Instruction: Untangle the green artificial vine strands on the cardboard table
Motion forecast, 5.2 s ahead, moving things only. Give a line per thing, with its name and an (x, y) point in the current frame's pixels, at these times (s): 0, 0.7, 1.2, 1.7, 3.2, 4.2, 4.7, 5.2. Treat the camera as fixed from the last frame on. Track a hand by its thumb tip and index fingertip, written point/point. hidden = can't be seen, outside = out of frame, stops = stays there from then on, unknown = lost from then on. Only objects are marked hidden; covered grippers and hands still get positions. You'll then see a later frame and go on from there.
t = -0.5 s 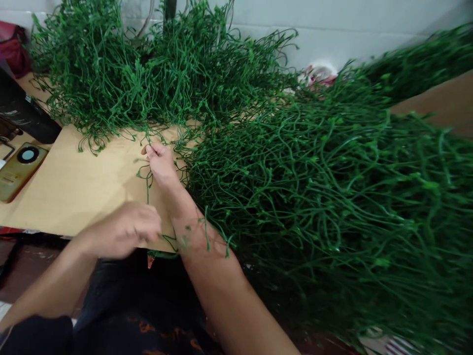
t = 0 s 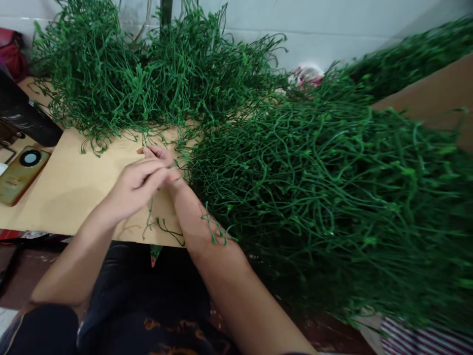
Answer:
small bunch of green vine strands: (151, 205) (148, 185) (149, 184) (145, 203) (147, 184) (150, 179) (151, 167) (150, 171)
left hand: (173, 172)/(173, 186) (149, 161)/(151, 146) (144, 170)/(146, 164) (166, 157)/(171, 157) (128, 158)/(133, 162) (118, 142)/(121, 148) (267, 156)/(252, 163) unknown
right hand: (139, 148)/(136, 154) (143, 146)/(143, 155) (147, 142)/(143, 152) (142, 146)/(144, 153) (136, 162)/(149, 166) (141, 145)/(141, 157) (149, 145)/(141, 155) (157, 134)/(147, 140)

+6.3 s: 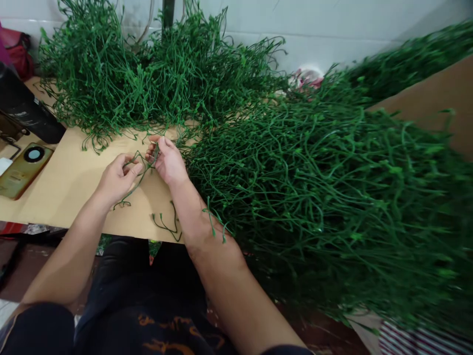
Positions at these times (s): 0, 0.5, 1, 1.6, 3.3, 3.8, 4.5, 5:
small bunch of green vine strands: (145, 170) (125, 165) (104, 160) (85, 167) hidden hidden hidden hidden
tangled clump of green vine strands: hidden hidden hidden hidden (93, 130) (50, 70) (130, 147) (127, 151)
left hand: (143, 165)/(139, 164) (150, 123)/(158, 134) (175, 144)/(176, 129) (69, 184)/(72, 190) (95, 135)/(88, 132) outside/(5, 19) (112, 149)/(106, 138) (99, 148)/(95, 152)

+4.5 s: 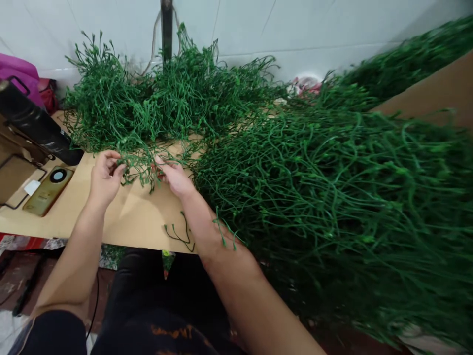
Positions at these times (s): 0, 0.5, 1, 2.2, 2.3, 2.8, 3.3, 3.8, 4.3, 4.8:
tangled clump of green vine strands: (140, 165) (138, 168) (149, 187) (151, 177) (151, 177) (155, 172) (157, 182) (157, 182) (160, 184) (163, 186)
branched green vine sprig: hidden hidden hidden (147, 196) (145, 197) (120, 205) (145, 186) (131, 180) (235, 171) hidden
left hand: (125, 168)/(119, 159) (114, 167)/(111, 171) (141, 181)/(139, 187) (147, 201)/(140, 217) (144, 204)/(137, 220) (102, 228)/(101, 246) (141, 185)/(141, 195) (118, 181)/(122, 188) (197, 194)/(210, 194) (165, 181)/(168, 171)
right hand: (151, 158)/(153, 165) (163, 157)/(164, 154) (139, 178)/(144, 173) (145, 171)/(147, 176) (142, 176)/(144, 177) (156, 159)/(161, 167) (142, 177)/(143, 181) (140, 176)/(148, 179) unknown

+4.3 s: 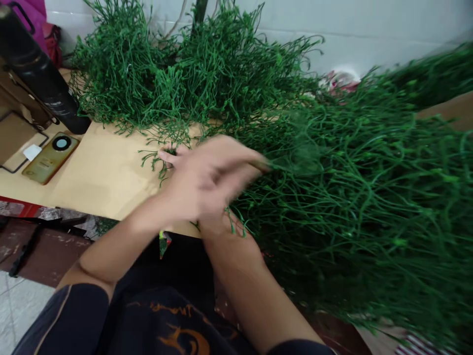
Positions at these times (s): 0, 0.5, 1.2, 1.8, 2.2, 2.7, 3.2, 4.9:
tangled clump of green vine strands: (175, 163) (179, 166) (167, 160) (163, 162) (162, 153) (161, 157) (165, 154) (166, 160)
branched green vine sprig: hidden hidden hidden (153, 165) (151, 159) (153, 167) (158, 207) hidden
left hand: (238, 173)/(250, 174) (182, 159)/(186, 149) (139, 146)/(139, 149) (149, 161)/(143, 166) (146, 164)/(140, 170) (153, 166)/(142, 181) (133, 200)/(125, 216) (153, 152)/(157, 155)

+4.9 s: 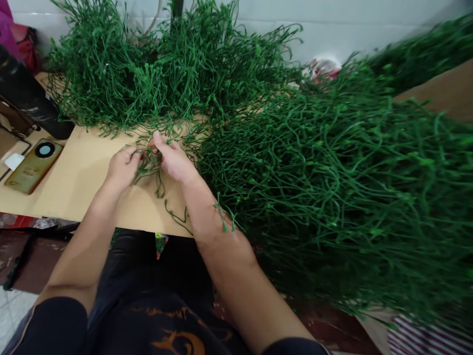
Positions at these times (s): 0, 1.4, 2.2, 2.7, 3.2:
left hand: (139, 154)/(145, 157) (130, 149)/(132, 151) (147, 173)/(146, 181) (161, 205)/(156, 217) (136, 168)/(135, 178)
right hand: (151, 130)/(147, 147) (140, 140)/(151, 157) (144, 141)/(152, 153) (154, 140)/(157, 150) unknown

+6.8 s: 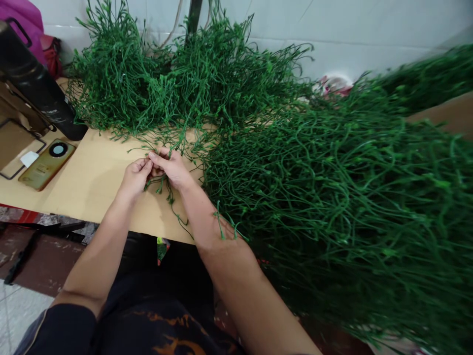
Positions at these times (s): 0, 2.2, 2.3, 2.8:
left hand: (156, 161)/(155, 171) (109, 131)/(100, 147) (98, 123)/(90, 141) (161, 181)/(155, 180)
right hand: (145, 152)/(154, 160) (140, 175)/(146, 179) (142, 166)/(145, 173) (142, 155)/(146, 164)

